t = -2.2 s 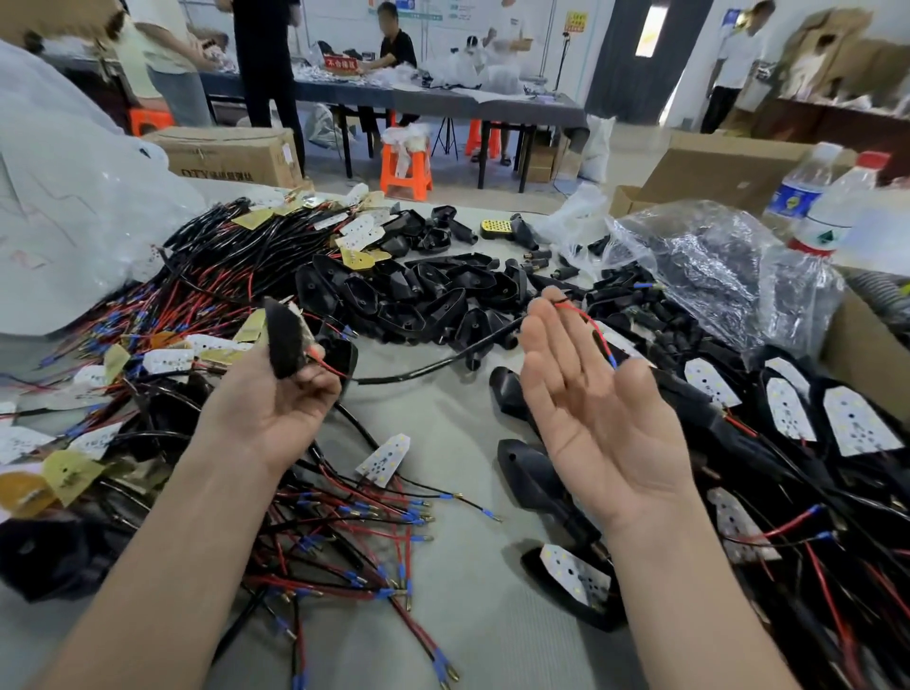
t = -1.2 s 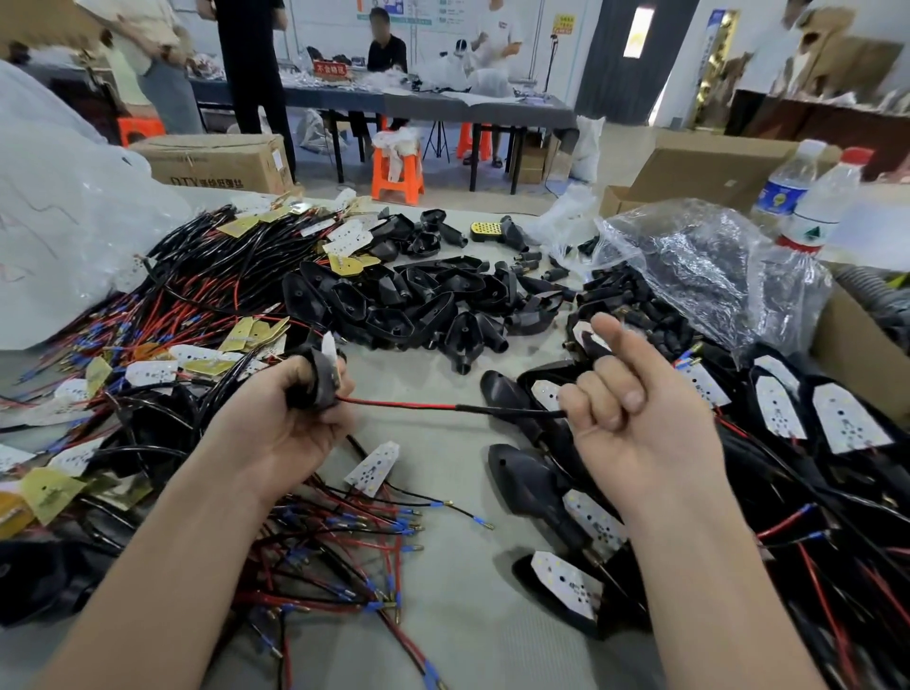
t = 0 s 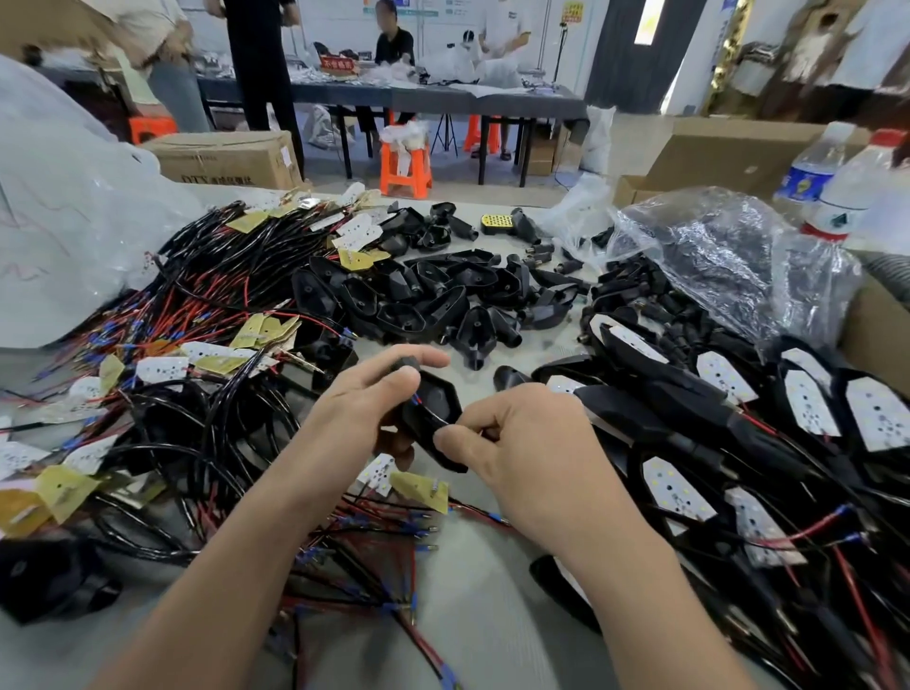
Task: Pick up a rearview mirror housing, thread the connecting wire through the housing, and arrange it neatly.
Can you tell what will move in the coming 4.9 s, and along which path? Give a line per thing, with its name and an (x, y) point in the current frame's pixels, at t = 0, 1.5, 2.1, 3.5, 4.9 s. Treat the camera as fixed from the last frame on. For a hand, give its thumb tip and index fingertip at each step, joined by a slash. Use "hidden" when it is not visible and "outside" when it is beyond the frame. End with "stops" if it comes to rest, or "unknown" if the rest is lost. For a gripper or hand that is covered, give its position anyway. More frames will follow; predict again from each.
black mirror housing: (431, 413) (448, 390) (473, 401) (474, 451) (448, 670)
red-black wire with white LED board: (444, 423) (462, 391) (379, 364) (383, 419) (554, 492)
left hand: (412, 372)/(447, 360) (367, 334)/(413, 344) (236, 303)/(284, 309) (326, 334)/(349, 339) (511, 571)/(508, 588)
right hand: (435, 430)/(463, 450) (416, 423)/(427, 356) (468, 438)/(455, 374) (462, 444)/(472, 430) (690, 297)/(656, 297)

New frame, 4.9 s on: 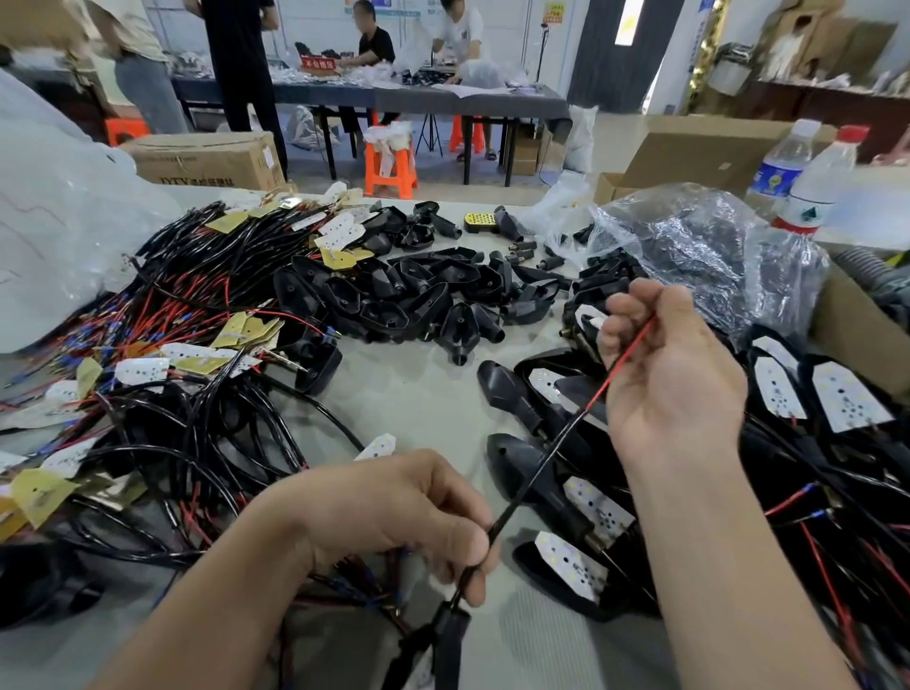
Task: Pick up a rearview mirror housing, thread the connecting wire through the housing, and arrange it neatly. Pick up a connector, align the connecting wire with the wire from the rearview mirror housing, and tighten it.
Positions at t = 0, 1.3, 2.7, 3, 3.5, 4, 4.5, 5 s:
black mirror housing: (431, 657) (432, 631) (402, 658) (393, 662) (368, 669) (372, 672) (376, 675) hidden
red-black wire with white LED board: (533, 481) (506, 450) (383, 520) (375, 534) (359, 539) (355, 551) (368, 523) (383, 509)
black tubular threaded connector: hidden hidden hidden (489, 301) (483, 348) (481, 362) (473, 368) (471, 371)
left hand: (491, 559)/(489, 575) (496, 484)/(498, 471) (424, 384)/(435, 363) (425, 392)/(433, 365) (437, 381)/(444, 364) (441, 389)/(448, 382) (434, 411)/(432, 410) (435, 421)/(431, 417)
right hand: (662, 288)/(629, 288) (526, 341)/(511, 348) (639, 280)/(626, 283) (492, 303)/(480, 294) (500, 344)/(503, 325) (489, 357)/(492, 336) (482, 362)/(482, 344) (481, 367)/(481, 349)

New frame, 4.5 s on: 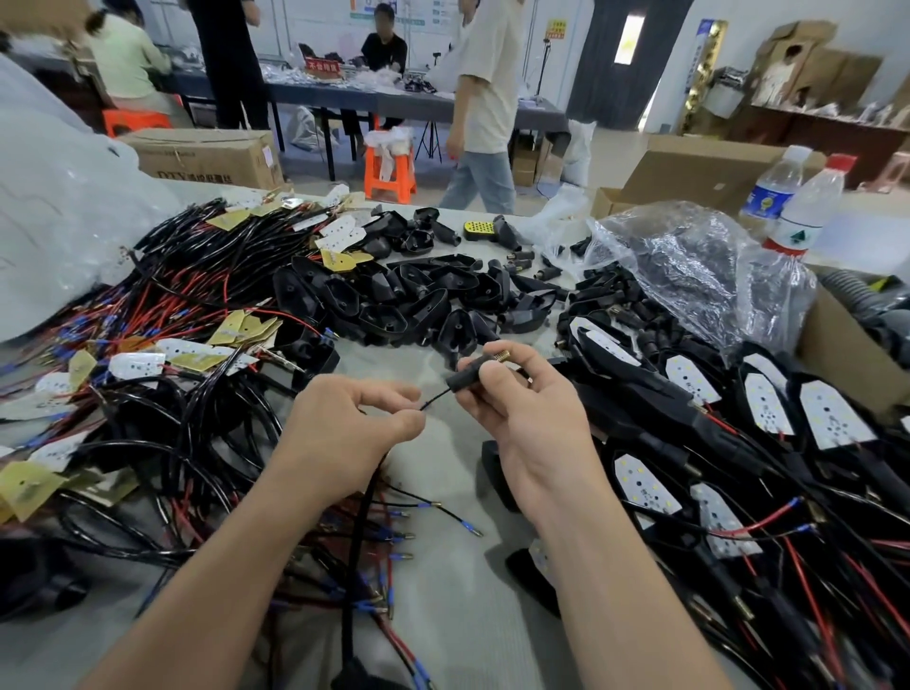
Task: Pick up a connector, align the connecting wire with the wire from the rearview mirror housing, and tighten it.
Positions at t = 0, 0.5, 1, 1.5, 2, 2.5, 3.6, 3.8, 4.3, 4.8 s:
black mirror housing: (363, 680) hidden hidden hidden (367, 658) (383, 652) (393, 646) (384, 646) (370, 655) (374, 661)
red-black wire with white LED board: (360, 526) (375, 512) (373, 512) (353, 516) (400, 508) (412, 499) (415, 488) (422, 494) (431, 506) (423, 499)
black tubular threaded connector: (469, 374) (468, 377) (460, 397) (460, 411) (467, 408) (481, 400) (470, 384) (465, 389) stops
left hand: (429, 416)/(427, 415) (429, 426)/(426, 421) (447, 429)/(428, 423) (433, 407)/(460, 398) (402, 411)/(441, 387) (403, 383)/(411, 411) (423, 402)/(426, 409) (431, 412)/(433, 399) (436, 410)/(430, 380) (429, 395)/(426, 404)
right hand: (478, 369)/(479, 351) (477, 373)/(478, 356) (487, 366)/(465, 371) (476, 374)/(451, 378) (507, 370)/(481, 361) (527, 376)/(505, 362) (512, 371)/(495, 372) (506, 372)/(486, 373) stops

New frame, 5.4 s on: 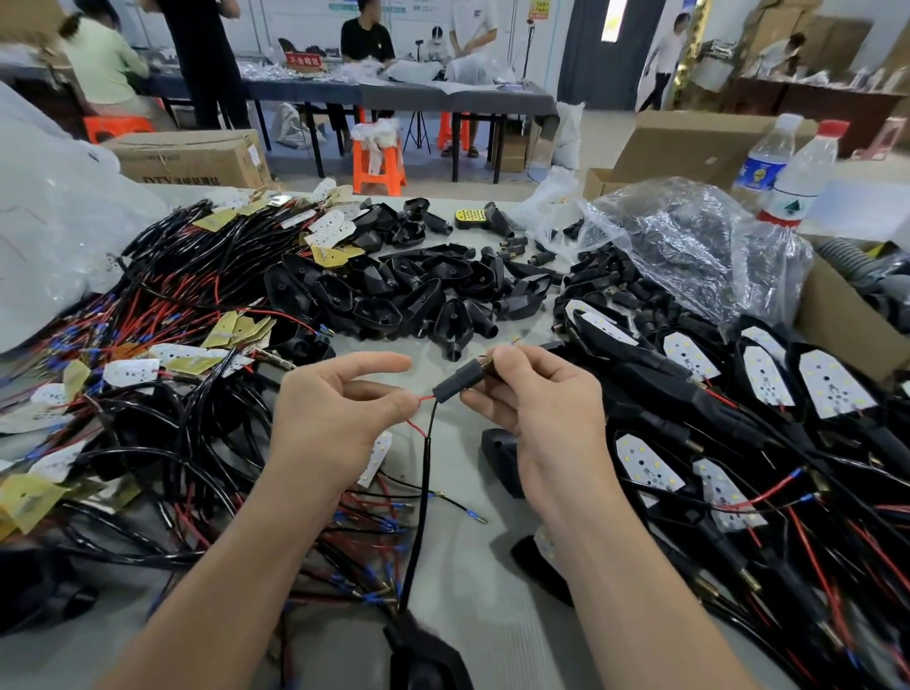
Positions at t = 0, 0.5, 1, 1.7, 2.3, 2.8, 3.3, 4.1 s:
black mirror housing: (424, 657) (415, 669) (431, 665) (347, 671) (396, 660) (396, 530) (416, 411) (400, 431)
red-black wire with white LED board: (424, 498) (418, 506) (419, 505) (424, 491) (459, 484) (469, 352) (557, 327) (555, 370)
black tubular threaded connector: (459, 380) (459, 375) (468, 398) (472, 393) (483, 453) (441, 398) (494, 360) (476, 401)
left hand: (418, 399)/(411, 358) (441, 393)/(433, 372) (465, 410)/(480, 424) (472, 378)/(470, 439) (477, 475)/(463, 525) (445, 409)/(451, 446) (433, 442)/(455, 394) (421, 411)/(447, 413)
right hand: (497, 350)/(483, 360) (481, 358)/(470, 357) (509, 336)/(500, 343) (539, 316)/(528, 326) (617, 311)/(612, 318) (444, 377)/(437, 387) (510, 340)/(506, 338) (486, 426)/(483, 397)

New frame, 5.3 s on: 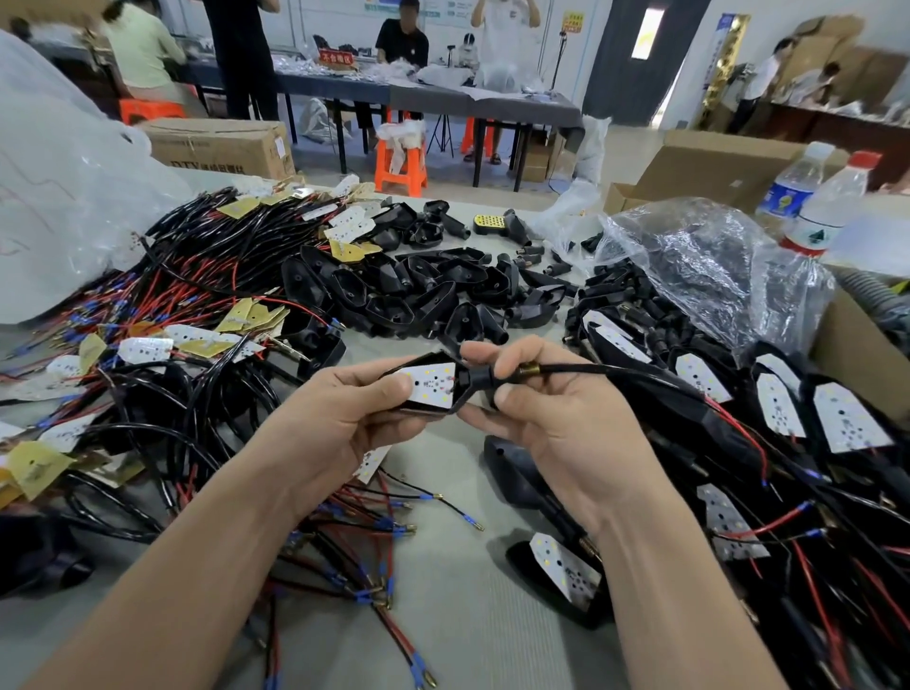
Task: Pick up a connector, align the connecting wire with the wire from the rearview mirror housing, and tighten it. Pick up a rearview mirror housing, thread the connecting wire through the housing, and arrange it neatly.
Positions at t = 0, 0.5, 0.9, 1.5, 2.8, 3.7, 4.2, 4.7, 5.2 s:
black mirror housing: (427, 386) (643, 328) (643, 328) hidden hidden hidden hidden hidden hidden
red-black wire with white LED board: (583, 368) (780, 394) (780, 394) hidden hidden hidden hidden hidden hidden
black tubular threaded connector: (491, 376) (710, 358) (710, 358) hidden hidden hidden hidden hidden hidden
black mirror housing: (316, 350) (316, 350) (317, 351) (326, 359) (263, 303) (345, 407) (342, 411) (449, 435) (410, 377)
black mirror housing: (459, 326) (459, 326) (459, 326) (419, 319) (346, 370) stops
red-black wire with white LED board: (371, 464) (371, 464) (371, 464) (371, 464) (376, 428) (430, 408) (447, 435) (518, 431) (476, 342)
left hand: (410, 381)/(438, 366) (407, 360)/(432, 360) (322, 368)/(325, 337) (330, 366)/(337, 360) (232, 291)/(271, 289) (333, 382)/(360, 392) (345, 373)/(392, 391) (451, 412)/(495, 414) (409, 347)/(457, 361)
right hand: (486, 402)/(496, 381) (547, 354)/(546, 315) (436, 414)/(418, 394) (444, 342)/(444, 316) (361, 428)/(375, 417) (533, 308)/(549, 318) (577, 299)/(561, 317) (561, 316)/(548, 308) (438, 361)/(421, 331)

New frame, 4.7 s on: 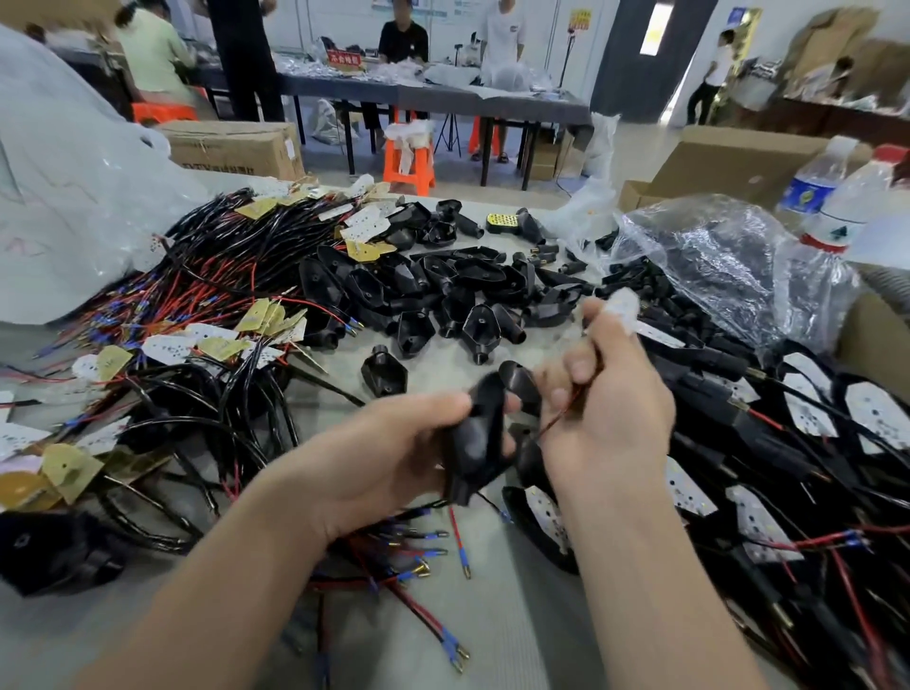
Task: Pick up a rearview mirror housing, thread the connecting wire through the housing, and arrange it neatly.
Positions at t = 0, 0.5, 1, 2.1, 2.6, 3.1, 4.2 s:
black mirror housing: (476, 435) (436, 378) (431, 402) (447, 368) (299, 301) (251, 293) (406, 344)
red-black wire with white LED board: (540, 431) (499, 342) (530, 334) (435, 357) (382, 386) (395, 391) (406, 536)
left hand: (476, 413)/(519, 414) (432, 346)/(481, 361) (431, 366)/(466, 391) (423, 346)/(487, 358) (274, 299)/(336, 298) (223, 286)/(277, 276) (399, 336)/(428, 349)
right hand: (586, 315)/(572, 307) (462, 361)/(446, 331) (499, 363)/(511, 326) (429, 386)/(479, 348) (441, 434)/(409, 423) (449, 435)/(435, 424) (461, 354)/(443, 380)

